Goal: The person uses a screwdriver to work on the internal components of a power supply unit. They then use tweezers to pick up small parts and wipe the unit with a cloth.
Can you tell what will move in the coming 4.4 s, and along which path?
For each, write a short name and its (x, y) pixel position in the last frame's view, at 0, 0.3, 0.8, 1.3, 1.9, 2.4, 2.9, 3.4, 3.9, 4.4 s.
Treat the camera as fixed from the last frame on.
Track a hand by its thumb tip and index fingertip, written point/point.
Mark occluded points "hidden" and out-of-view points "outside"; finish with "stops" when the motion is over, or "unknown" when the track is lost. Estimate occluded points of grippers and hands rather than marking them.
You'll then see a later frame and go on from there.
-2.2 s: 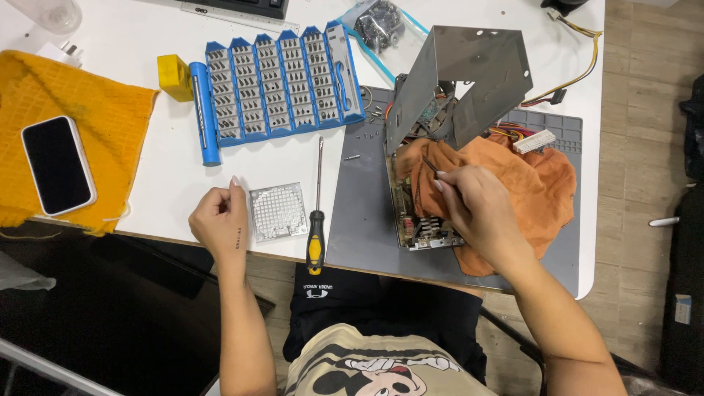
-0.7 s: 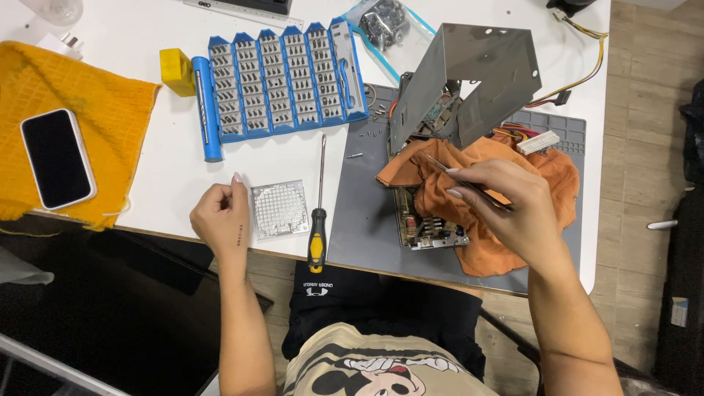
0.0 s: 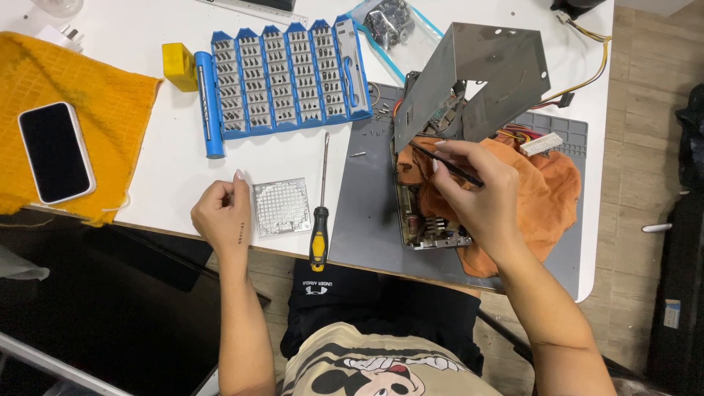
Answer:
orange cloth: (513, 202) (513, 203) (505, 195) (505, 200) (490, 202) (509, 202) (505, 197) (510, 200) (519, 205) (488, 208)
metal tweezers: (449, 165) (443, 172) (474, 196) (470, 183) (522, 171) (487, 173) (485, 178) (482, 170) (472, 184) (503, 182)
right hand: (433, 162)/(436, 148) (425, 163)/(426, 149) (458, 191)/(450, 180) (448, 182)/(444, 169) (493, 177)/(513, 147) (473, 165)/(481, 159) (468, 168)/(468, 164) (460, 161)/(457, 162) (455, 168)/(450, 167) (475, 185)/(472, 184)

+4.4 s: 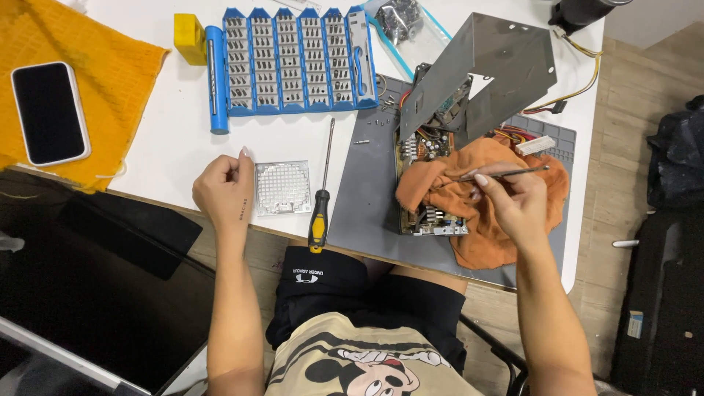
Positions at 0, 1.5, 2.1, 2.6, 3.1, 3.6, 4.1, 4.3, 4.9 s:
orange cloth: (486, 198) (490, 192) (490, 192) (497, 190) (488, 190) (485, 195) (494, 189) (502, 190) (502, 200)
metal tweezers: (502, 174) (491, 171) (523, 181) (481, 180) (519, 194) (525, 182) (480, 176) (472, 174) (607, 195)
right hand: (474, 176)/(472, 175) (461, 175)/(459, 172) (504, 172)/(498, 173) (453, 179)/(453, 179) (506, 180)/(497, 183) (499, 178)/(494, 179) (453, 174)/(452, 172) (450, 173)/(448, 175) (583, 186)/(574, 186)

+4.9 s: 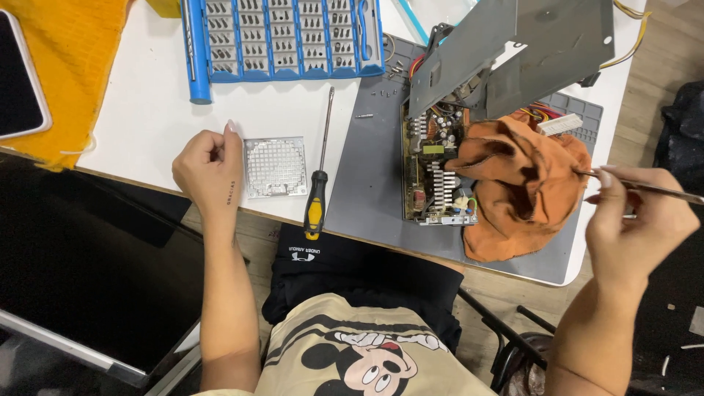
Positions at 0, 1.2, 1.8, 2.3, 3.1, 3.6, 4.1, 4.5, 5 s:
orange cloth: (519, 185) (520, 178) (521, 175) (511, 178) (524, 173) (526, 172) (514, 172) (501, 168) (492, 173)
metal tweezers: (642, 186) (533, 156) (519, 162) (564, 166) (528, 172) (530, 191) (584, 176) (519, 171) (560, 168)
left hand: (227, 124)/(225, 164) (231, 124)/(228, 160) (228, 125)/(234, 152) (230, 123)/(227, 161) stops
right hand: (614, 175)/(604, 174) (507, 153)/(500, 156) (486, 160)/(484, 156) (529, 163)/(525, 166) (504, 171)/(499, 175) (502, 188)/(497, 192) (556, 177)/(548, 182) (490, 175)/(487, 176) (519, 169)/(515, 168)

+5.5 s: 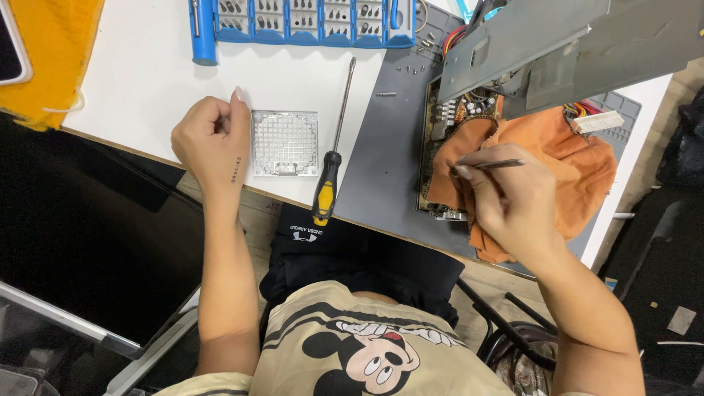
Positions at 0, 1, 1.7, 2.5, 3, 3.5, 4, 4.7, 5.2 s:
orange cloth: (528, 174) (533, 180) (505, 180) (515, 186) (528, 184) (534, 183) (540, 181) (553, 175) (541, 174)
metal tweezers: (488, 165) (458, 174) (549, 169) (599, 178) (608, 181) (625, 203) (633, 216) (576, 182) (569, 179)
right hand: (463, 160)/(460, 163) (441, 166)/(442, 169) (502, 166)/(498, 164) (554, 161)/(553, 167) (576, 162)/(569, 165) (595, 192)/(595, 181) (589, 198)/(607, 187) (544, 172)/(555, 152) (523, 176)/(524, 174)

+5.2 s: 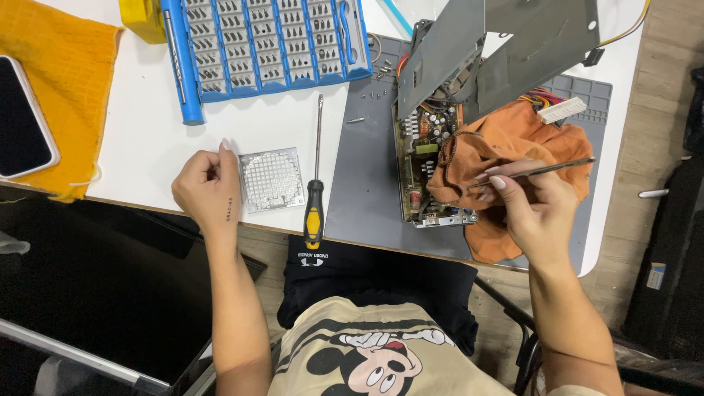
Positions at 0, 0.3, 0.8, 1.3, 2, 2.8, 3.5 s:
orange cloth: (506, 171) (512, 171) (547, 181) (558, 195) (563, 198) (575, 195) (536, 181)
metal tweezers: (532, 172) (552, 170) (546, 176) (552, 178) (576, 205) (539, 194) (607, 211)
left hand: (220, 145)/(230, 173) (219, 147)/(228, 171) (457, 198)/(477, 197) (458, 192)/(461, 184) (473, 185)/(477, 175) (473, 187)/(487, 182) (471, 242)/(491, 229)
right hand: (489, 175)/(490, 173) (515, 172)/(512, 169) (515, 172)/(511, 157) (520, 179)/(518, 160) (538, 190)/(550, 178) (512, 191)/(515, 179) (566, 190)/(572, 195)

